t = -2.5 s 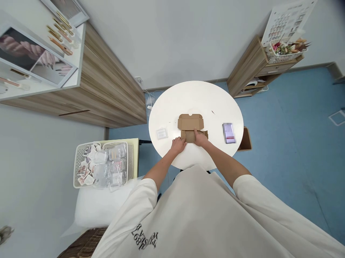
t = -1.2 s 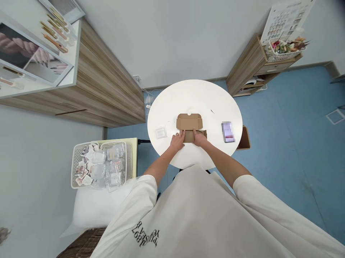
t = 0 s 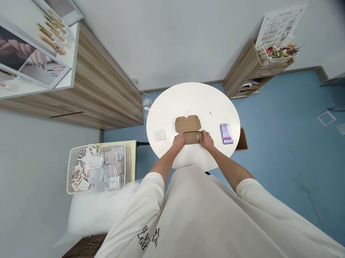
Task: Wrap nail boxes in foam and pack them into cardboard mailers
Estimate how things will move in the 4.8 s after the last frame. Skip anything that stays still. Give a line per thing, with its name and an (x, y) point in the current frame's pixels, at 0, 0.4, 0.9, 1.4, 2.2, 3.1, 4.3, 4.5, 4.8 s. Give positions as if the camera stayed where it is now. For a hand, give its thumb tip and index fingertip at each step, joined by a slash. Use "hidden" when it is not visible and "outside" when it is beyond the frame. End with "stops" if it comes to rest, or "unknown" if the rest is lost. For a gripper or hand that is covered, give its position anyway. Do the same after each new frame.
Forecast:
left hand: (183, 145)/(185, 134) (182, 145)/(185, 134) (182, 145)/(185, 134) (182, 145)/(185, 134) (183, 145)/(185, 133) (183, 145)/(185, 134) (184, 146)/(185, 134) (179, 140)/(179, 133) (159, 136)/(155, 135)
right hand: (201, 140)/(203, 131) (201, 141)/(200, 134) (199, 141)/(197, 135) (198, 138)/(199, 135) (198, 138)/(199, 140) (198, 139)/(199, 140) (196, 144)/(193, 132) stops

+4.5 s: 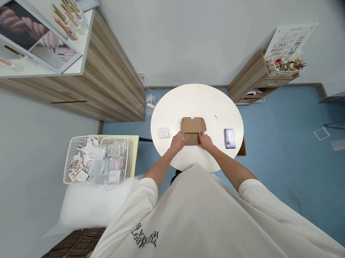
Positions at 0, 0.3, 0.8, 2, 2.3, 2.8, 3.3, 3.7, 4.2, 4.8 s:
small translucent white nail box: (164, 133) (164, 132) (164, 133) (198, 138) stops
left hand: (184, 140)/(184, 133) (164, 134)/(159, 132) (165, 135)/(161, 135) (192, 140)/(192, 139) (191, 140)/(192, 138) (186, 136)/(189, 135) (181, 129)/(178, 124) (184, 128)/(184, 123) (185, 128)/(183, 123) (189, 123)/(187, 122)
right hand: (199, 145)/(198, 134) (199, 145)/(198, 134) (199, 145)/(198, 133) (200, 144)/(199, 134) (200, 144)/(198, 135) (199, 145)/(198, 133) (206, 130)/(209, 125) (204, 130)/(203, 125) (204, 129)/(203, 126) (210, 125)/(205, 126)

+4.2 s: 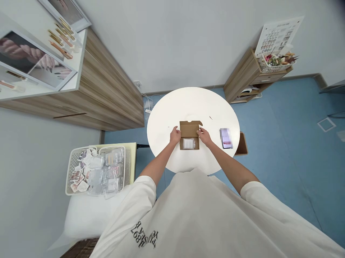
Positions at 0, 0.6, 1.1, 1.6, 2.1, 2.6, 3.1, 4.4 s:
left hand: (180, 132)/(178, 127) (182, 126)/(181, 126) (181, 133)/(181, 133) (180, 147)/(182, 142) (182, 149)/(182, 140) (183, 143)/(180, 133) (179, 139)/(180, 135) (179, 139)/(181, 135)
right hand: (198, 131)/(197, 129) (203, 127)/(199, 128) (199, 134)/(197, 133) (198, 146)/(196, 141) (197, 148)/(196, 141) (196, 142)/(198, 134) (199, 139)/(199, 134) (200, 139)/(198, 132)

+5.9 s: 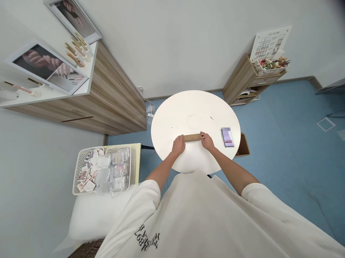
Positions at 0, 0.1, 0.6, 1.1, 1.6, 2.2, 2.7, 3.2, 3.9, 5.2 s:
brown cardboard mailer box: (192, 138) (192, 139) (191, 142) (191, 143) (190, 143) (210, 141) (245, 147) (274, 148) (262, 151) hidden
left hand: (184, 143)/(184, 135) (184, 142)/(184, 135) (184, 149)/(184, 143) (185, 150)/(184, 142) (187, 152)/(185, 143) (204, 150)/(205, 141) (240, 155)/(241, 146) (267, 154)/(267, 144) (257, 151)/(257, 144) (186, 159)/(184, 150)
right hand: (202, 138)/(200, 133) (202, 139)/(200, 134) (201, 145)/(200, 144) (200, 148)/(199, 143) (197, 151)/(196, 147) (216, 150)/(215, 147) (251, 156)/(249, 153) (275, 160)/(272, 156) (264, 157)/(261, 153) (197, 158)/(194, 154)

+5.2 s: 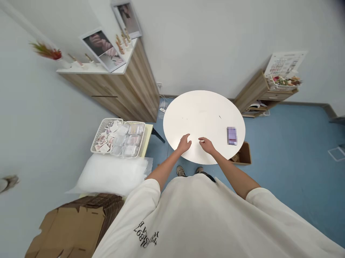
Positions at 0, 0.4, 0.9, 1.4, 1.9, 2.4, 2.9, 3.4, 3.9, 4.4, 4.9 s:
clear hinged plastic nail box: (129, 151) (129, 151) (129, 151) (129, 152) (129, 153) (128, 154) (145, 143) (182, 132) (199, 135) stops
left hand: (191, 141)/(190, 134) (176, 145)/(173, 138) (163, 154)/(160, 149) (133, 159)/(133, 152) (121, 162)/(121, 156) (120, 163)/(120, 158) (138, 150)/(138, 146) (178, 139)/(179, 133) (198, 140)/(197, 135) (197, 135)/(197, 130) (198, 136)/(198, 132)
right hand: (201, 142)/(198, 139) (187, 141)/(183, 139) (174, 147)/(170, 146) (146, 151)/(144, 150) (131, 154)/(129, 153) (130, 156)/(128, 155) (148, 146)/(146, 144) (188, 135)/(185, 133) (204, 138)/(201, 136) (205, 141)/(203, 139) (203, 141)/(202, 138)

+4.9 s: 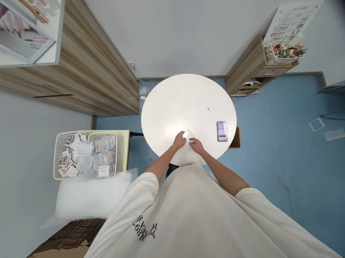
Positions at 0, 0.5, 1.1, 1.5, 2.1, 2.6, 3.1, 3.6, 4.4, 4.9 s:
clear hinged plastic nail box: (188, 135) (186, 135) (185, 134) (186, 132) (187, 130) (187, 130) (186, 129) (185, 131) (186, 130) (187, 128)
left hand: (185, 139)/(185, 133) (182, 142)/(182, 136) (183, 137)/(182, 132) (183, 133)/(182, 130) (183, 129)/(183, 129) (184, 129)/(184, 129) (184, 132)/(182, 128) (182, 137)/(182, 132) (185, 140)/(184, 135) (186, 137)/(185, 133)
right hand: (191, 144)/(190, 139) (191, 142)/(189, 138) (192, 137)/(190, 134) (191, 133)/(190, 132) (191, 130)/(189, 132) (191, 130)/(188, 132) (192, 131)/(189, 130) (193, 132)/(192, 125) (192, 139)/(189, 136) (192, 137)/(190, 134)

